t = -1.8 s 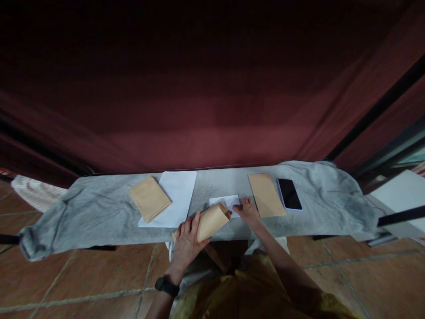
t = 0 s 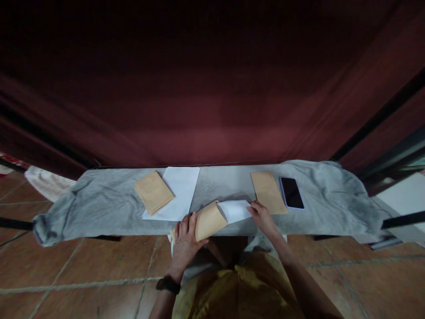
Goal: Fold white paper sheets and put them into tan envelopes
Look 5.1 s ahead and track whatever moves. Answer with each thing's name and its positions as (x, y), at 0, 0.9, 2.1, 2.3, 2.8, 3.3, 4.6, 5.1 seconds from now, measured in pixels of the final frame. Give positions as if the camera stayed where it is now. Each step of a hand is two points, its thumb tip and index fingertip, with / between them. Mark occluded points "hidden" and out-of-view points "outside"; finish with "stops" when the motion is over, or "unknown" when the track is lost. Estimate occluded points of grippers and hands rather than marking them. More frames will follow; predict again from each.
tan envelope: (201, 223) (216, 221) (217, 220) (217, 220) (218, 220) (220, 219) (223, 193) (224, 194)
left hand: (202, 237)/(194, 214) (217, 236)/(213, 208) (217, 234)/(215, 207) (217, 234)/(215, 207) (217, 234)/(216, 207) (217, 231)/(217, 206) (216, 210)/(215, 197) (233, 192)/(231, 182)
right hand: (248, 208)/(248, 213) (237, 218)/(232, 220) (239, 214)/(238, 216) (240, 213)/(239, 216) (240, 216)/(237, 215) (241, 214)/(238, 215) (238, 211)/(232, 205) (234, 212)/(228, 207)

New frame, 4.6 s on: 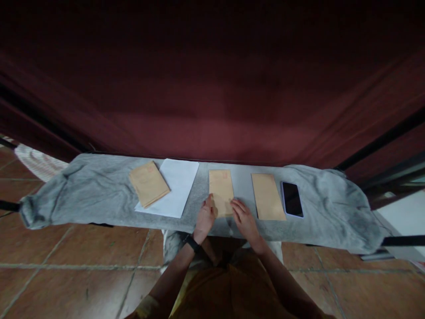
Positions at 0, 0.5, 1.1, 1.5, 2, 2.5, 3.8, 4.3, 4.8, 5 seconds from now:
left hand: (212, 210)/(212, 196) (232, 192)/(231, 182) (230, 196)/(230, 185) (231, 223)/(233, 210) (230, 227)/(235, 214) (224, 220)/(232, 215) (220, 223)/(227, 216) (223, 219)/(227, 217) (226, 200)/(229, 191) (229, 192)/(230, 182)
right hand: (235, 213)/(229, 206) (231, 214)/(225, 208) (234, 215)/(227, 209) (230, 206)/(226, 200) (216, 190)/(212, 182) (220, 179)/(218, 173) (219, 185)/(220, 176) (223, 198)/(225, 187) (229, 210)/(227, 198) (230, 209)/(228, 199)

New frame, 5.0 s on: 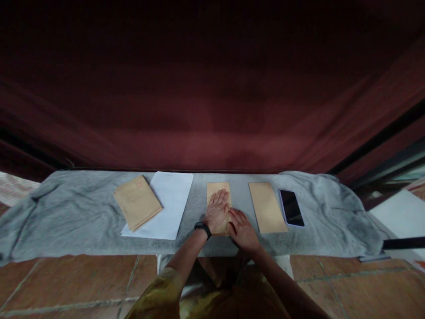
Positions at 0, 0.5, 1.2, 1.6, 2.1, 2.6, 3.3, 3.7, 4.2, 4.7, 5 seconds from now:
left hand: (227, 205)/(228, 194) (230, 200)/(228, 188) (228, 233)/(229, 217) (227, 238)/(229, 225) (225, 239)/(229, 229) (223, 238)/(229, 228) (222, 242)/(228, 231) (225, 245)/(224, 227) (234, 210)/(229, 197) (234, 197)/(228, 185) (234, 201)/(230, 189)
right hand: (230, 225)/(227, 213) (231, 224)/(227, 214) (232, 225)/(228, 219) (231, 226)/(228, 219) (231, 239)/(225, 227) (233, 235)/(228, 232) (230, 243)/(225, 230) stops

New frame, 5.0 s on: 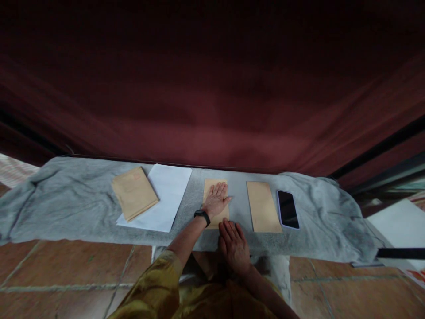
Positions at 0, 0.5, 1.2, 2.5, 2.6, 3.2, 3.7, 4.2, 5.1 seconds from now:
left hand: (230, 198)/(228, 186) (223, 223)/(222, 209) (220, 246)/(221, 226) (220, 245)/(223, 227) (220, 245)/(223, 227) (222, 250)/(224, 227) (222, 250)/(224, 228) (221, 236)/(219, 219) (226, 199)/(224, 187)
right hand: (223, 238)/(220, 225) (222, 239)/(220, 227) (226, 240)/(224, 226) (219, 203)/(222, 191) (220, 208)/(223, 195) (225, 220)/(226, 207) (227, 225)/(226, 211) stops

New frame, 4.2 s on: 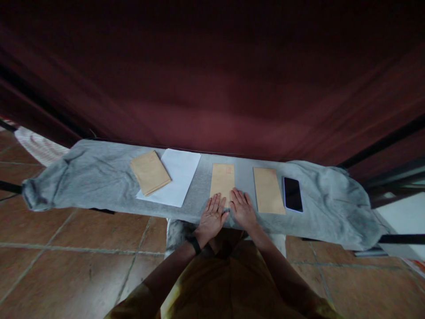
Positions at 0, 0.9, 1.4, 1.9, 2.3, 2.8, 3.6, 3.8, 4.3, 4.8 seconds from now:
left hand: (227, 213)/(225, 198) (232, 182)/(231, 171) (234, 179)/(232, 169) (231, 189)/(234, 181) (229, 196)/(233, 188) (225, 203)/(227, 192) (215, 203)/(217, 191) (216, 203)/(217, 191) (220, 201)/(220, 190) (232, 181)/(230, 171)
right hand: (233, 203)/(231, 193) (231, 202)/(230, 192) (231, 203)/(230, 192) (233, 202)/(229, 197) (235, 203)/(230, 199) (235, 203)/(231, 198) (237, 204)/(231, 197) (229, 210)/(224, 201) (230, 215)/(228, 202) (230, 214)/(228, 201)

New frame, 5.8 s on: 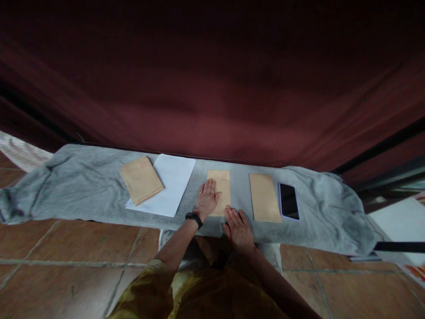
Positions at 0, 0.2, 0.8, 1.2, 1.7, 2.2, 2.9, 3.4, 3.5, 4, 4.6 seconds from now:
left hand: (218, 193)/(215, 181) (217, 201)/(214, 190) (214, 227)/(211, 210) (223, 229)/(223, 213) (221, 230)/(222, 212) (222, 227)/(220, 212) (221, 219)/(220, 204) (231, 192)/(229, 180) (231, 188)/(229, 176) (220, 199)/(218, 188) (213, 206)/(213, 200)

